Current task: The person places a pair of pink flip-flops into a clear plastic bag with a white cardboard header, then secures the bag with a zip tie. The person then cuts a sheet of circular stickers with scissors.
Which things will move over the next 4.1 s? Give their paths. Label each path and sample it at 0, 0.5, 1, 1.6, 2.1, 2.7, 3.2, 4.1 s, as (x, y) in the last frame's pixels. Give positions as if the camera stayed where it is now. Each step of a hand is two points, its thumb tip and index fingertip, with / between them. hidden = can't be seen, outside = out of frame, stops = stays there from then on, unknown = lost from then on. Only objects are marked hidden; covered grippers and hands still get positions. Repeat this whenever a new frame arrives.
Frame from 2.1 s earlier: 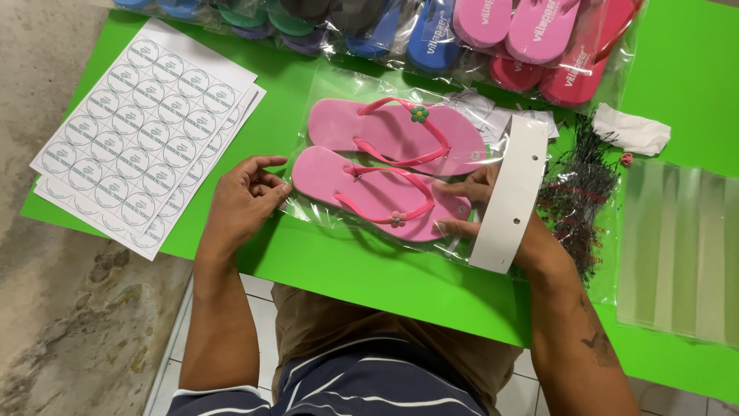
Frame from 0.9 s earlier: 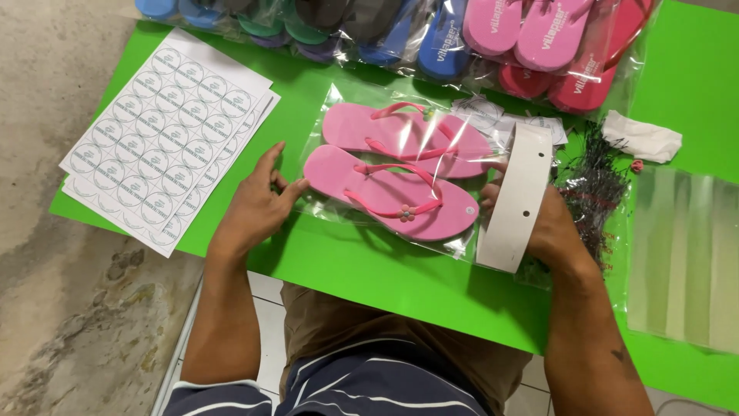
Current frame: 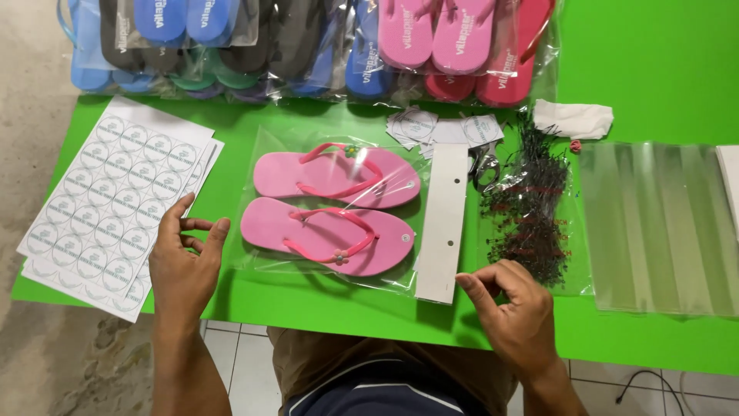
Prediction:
small cut-out logo label: (413, 125) (413, 125) (422, 129) (430, 127) (427, 127) (429, 127) (431, 127) (427, 122)
left hand: (223, 222)/(192, 197) (396, 136)/(398, 120) (419, 145)/(396, 131) (416, 119)/(399, 130) (418, 138)/(419, 139) (414, 135)/(411, 133) (423, 142)/(416, 132) (419, 122)/(420, 125)
right hand: (462, 284)/(471, 292) (463, 297)/(471, 310) stops

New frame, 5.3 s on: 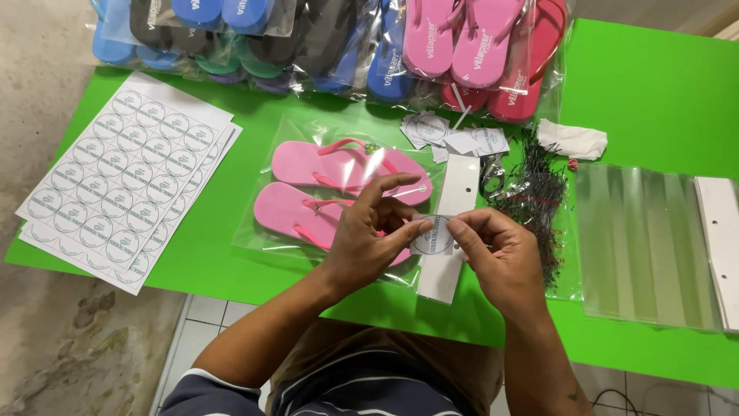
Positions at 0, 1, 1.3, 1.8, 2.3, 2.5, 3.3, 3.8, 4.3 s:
clear plastic bag with white header: (356, 206) (363, 205) (364, 204) (355, 215) (355, 219) (358, 220) (354, 223) stops
pink flip-flop with pale flower: (323, 223) (323, 223) (323, 223) (323, 223) (332, 245) (337, 246) (334, 249) (332, 247) (342, 254)
pink flip-flop with green flower: (350, 169) (350, 169) (350, 169) (350, 169) (336, 187) (340, 186) (335, 189) (335, 187) (349, 192)
small cut-out logo label: (431, 235) (407, 213) (394, 212) (385, 222) (384, 218) (389, 214) (388, 216) (385, 212) (391, 217)
left hand: (432, 226)/(420, 177) (434, 320)/(428, 298) (418, 298)/(435, 294) (415, 305)/(419, 303) (256, 167)/(245, 180) (259, 176)/(252, 184) (246, 169)/(247, 183) (282, 152)/(261, 135) (404, 179)/(407, 162)
right hand: (452, 222)/(452, 226) (435, 209)/(432, 213) (457, 206)/(450, 212) (443, 175)/(458, 176) (433, 165)/(435, 176) (443, 164)/(448, 175) (425, 170)/(439, 163) (417, 183)/(428, 173) (427, 172)/(431, 170)

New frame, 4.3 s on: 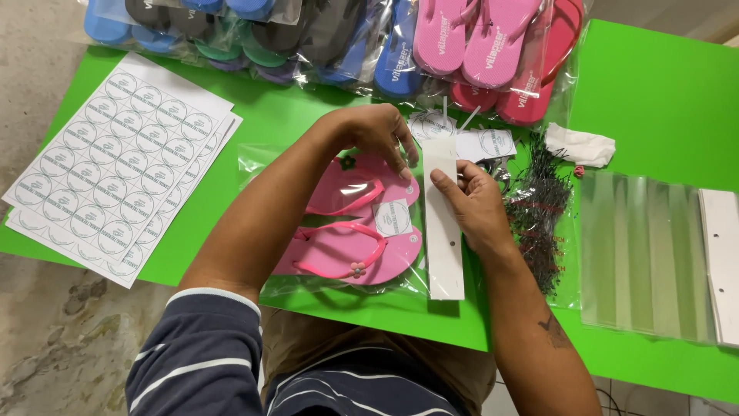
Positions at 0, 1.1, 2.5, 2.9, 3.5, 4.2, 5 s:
clear plastic bag with white header: (350, 220) (339, 241) (337, 253) (357, 189) (665, 62) (606, 83) (606, 83)
pink flip-flop with pale flower: (341, 251) (355, 268) (367, 276) (402, 217) (725, 74) (653, 109) (653, 109)
pink flip-flop with green flower: (349, 187) (297, 246) (303, 257) (320, 198) (642, 54) (603, 81) (603, 81)
small cut-out logo label: (393, 217) (349, 197) (358, 205) (392, 136) (720, 5) outside hidden
left hand: (407, 178)/(411, 161) (316, 134)/(308, 142) (321, 329)/(314, 311) (356, 288)/(352, 282) (667, 117)/(655, 128) (552, 257)/(557, 224) (452, 233)/(425, 176)
right hand: (432, 172)/(435, 170) (431, 169)/(429, 177) (421, 187)/(418, 178) (604, 179)/(544, 151) (625, 351)/(599, 320) (609, 333)/(585, 312) unknown

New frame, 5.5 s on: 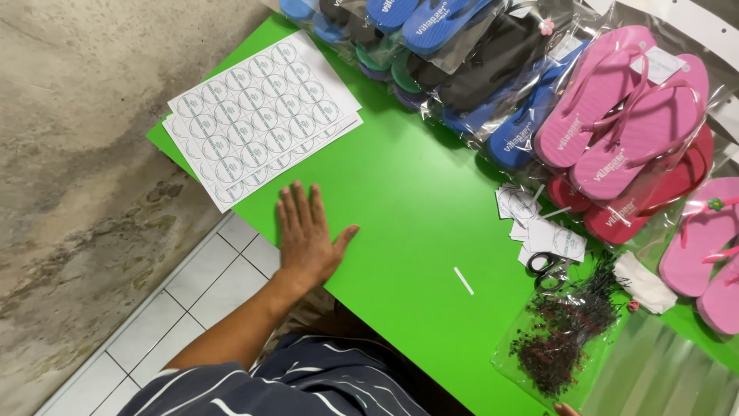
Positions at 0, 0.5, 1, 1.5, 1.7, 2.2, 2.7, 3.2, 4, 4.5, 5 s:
sheet of circular stickers: (263, 112) (263, 112) (263, 112) (263, 112) (262, 98) (261, 93) (251, 95) (246, 95) (275, 63) (417, 207) (549, 216)
small white paper strip: (383, 243) (459, 240) (449, 229) stops
left hand: (363, 228)/(318, 188) (479, 242)/(476, 189) (329, 157)/(325, 143) (338, 119)/(324, 86) (350, 109)/(348, 74) (328, 101)/(341, 78) (343, 123)/(333, 96) (313, 93)/(315, 94) (298, 59)/(284, 74) (461, 239)/(460, 197) (478, 171)/(466, 175)

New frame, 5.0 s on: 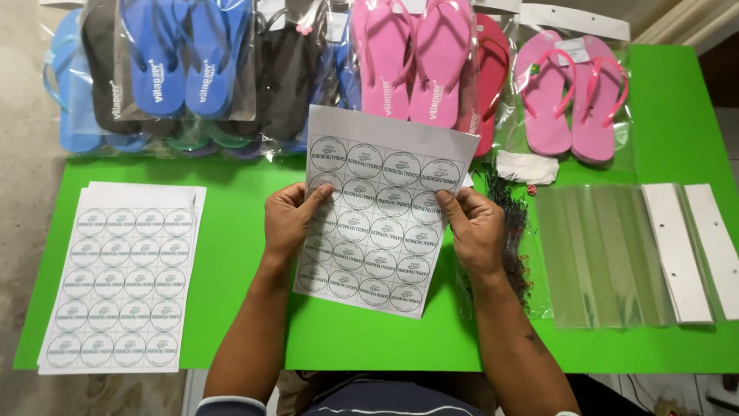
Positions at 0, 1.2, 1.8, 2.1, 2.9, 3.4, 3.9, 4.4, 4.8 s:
sheet of circular stickers: (381, 210) (366, 134) (239, 134) (302, 147) (360, 211) (360, 211) (360, 211) (360, 211) (291, 251)
black-handled scissors: (452, 212) (452, 212) (452, 212) (450, 206) (498, 214) (475, 244) (393, 262) (453, 200) (427, 173)
left hand: (331, 184)/(326, 193) (325, 186)/(330, 194) (269, 182)/(262, 176) (303, 183)/(310, 192) (388, 304)/(402, 311) (418, 275)/(413, 230) (390, 271)/(405, 266) (395, 294)/(383, 263) (386, 296)/(378, 274)
right hand: (434, 191)/(435, 202) (443, 199)/(441, 196) (507, 184)/(483, 188) (430, 222)/(447, 215) (517, 217)/(513, 225) (547, 261)/(539, 261) (410, 271)/(420, 261) (424, 203)/(428, 200) (408, 185)/(427, 169)

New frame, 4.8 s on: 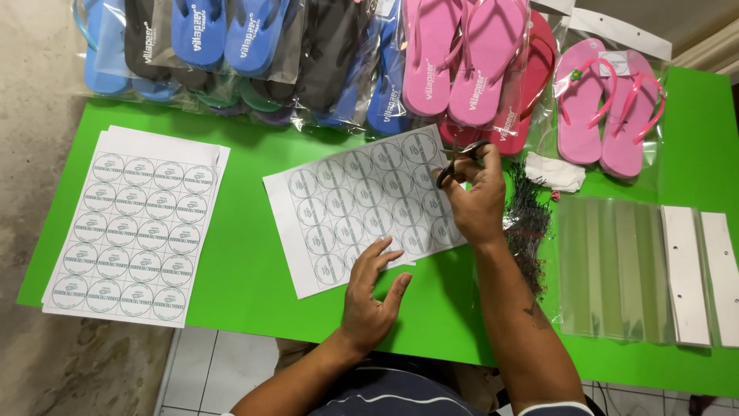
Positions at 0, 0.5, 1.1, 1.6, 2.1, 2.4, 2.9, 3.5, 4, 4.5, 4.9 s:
sheet of circular stickers: (367, 208) (407, 133) (375, 111) (381, 123) (373, 124) (374, 128) (380, 141) (406, 132) (423, 145) (418, 139) (418, 140)
black-handled scissors: (462, 162) (555, 120) (510, 186) (442, 218) (435, 222) (440, 226) (436, 221) (458, 209) (460, 221) stops
left hand: (408, 278)/(402, 255) (413, 226)/(401, 208) (410, 162)/(405, 160) (409, 155)/(414, 161) (414, 164)/(411, 165) (420, 166)/(412, 164) (424, 176)/(418, 179) (445, 171)/(445, 171) (447, 180)/(447, 178) stops
right hand: (443, 171)/(465, 157) (506, 125)/(538, 118) (485, 183)/(470, 184) (427, 226)/(430, 241) (426, 231)/(428, 255) (438, 223)/(432, 260) (436, 220)/(419, 245) (455, 213)/(434, 230) (450, 227)/(438, 243) (452, 220)/(441, 245) (452, 218)/(442, 246)

